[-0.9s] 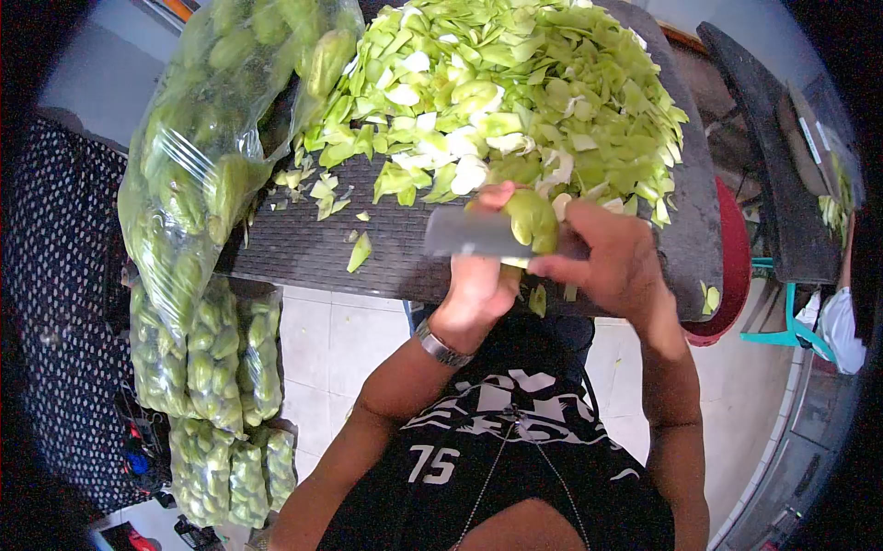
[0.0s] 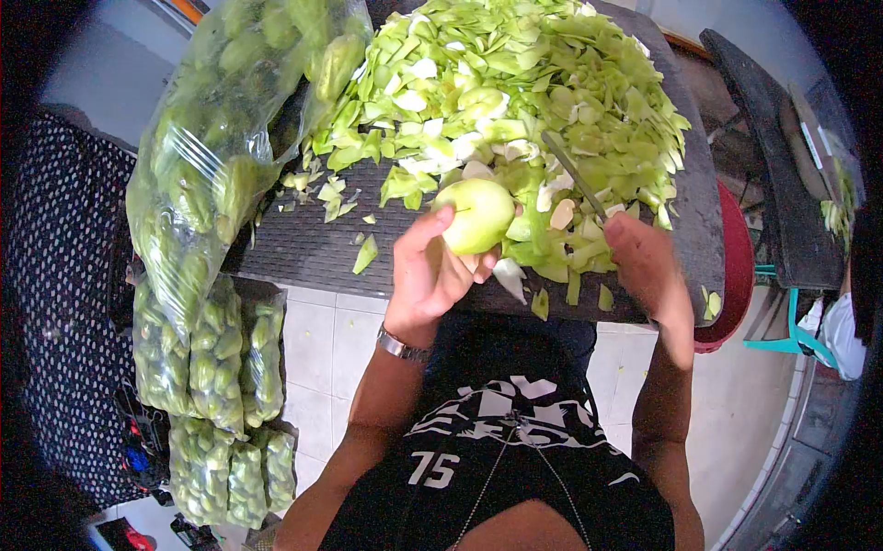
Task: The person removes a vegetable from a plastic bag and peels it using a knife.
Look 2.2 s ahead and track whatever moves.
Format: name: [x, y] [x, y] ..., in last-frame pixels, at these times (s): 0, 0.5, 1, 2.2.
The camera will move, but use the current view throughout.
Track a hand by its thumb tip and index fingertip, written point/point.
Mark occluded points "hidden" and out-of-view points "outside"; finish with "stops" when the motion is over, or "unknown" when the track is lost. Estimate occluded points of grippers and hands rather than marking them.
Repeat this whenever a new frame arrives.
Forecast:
green chayote: [476, 216] [488, 214] [498, 237] [510, 236]
kitchen knife: [585, 190] [591, 194] [565, 213] [539, 239]
left hand: [438, 209]/[486, 192] [443, 183]/[508, 182] [470, 195]/[517, 200] [494, 194]/[529, 198]
right hand: [602, 222]/[619, 250] [604, 233]/[605, 251] [578, 253]/[597, 267] [556, 258]/[592, 253]

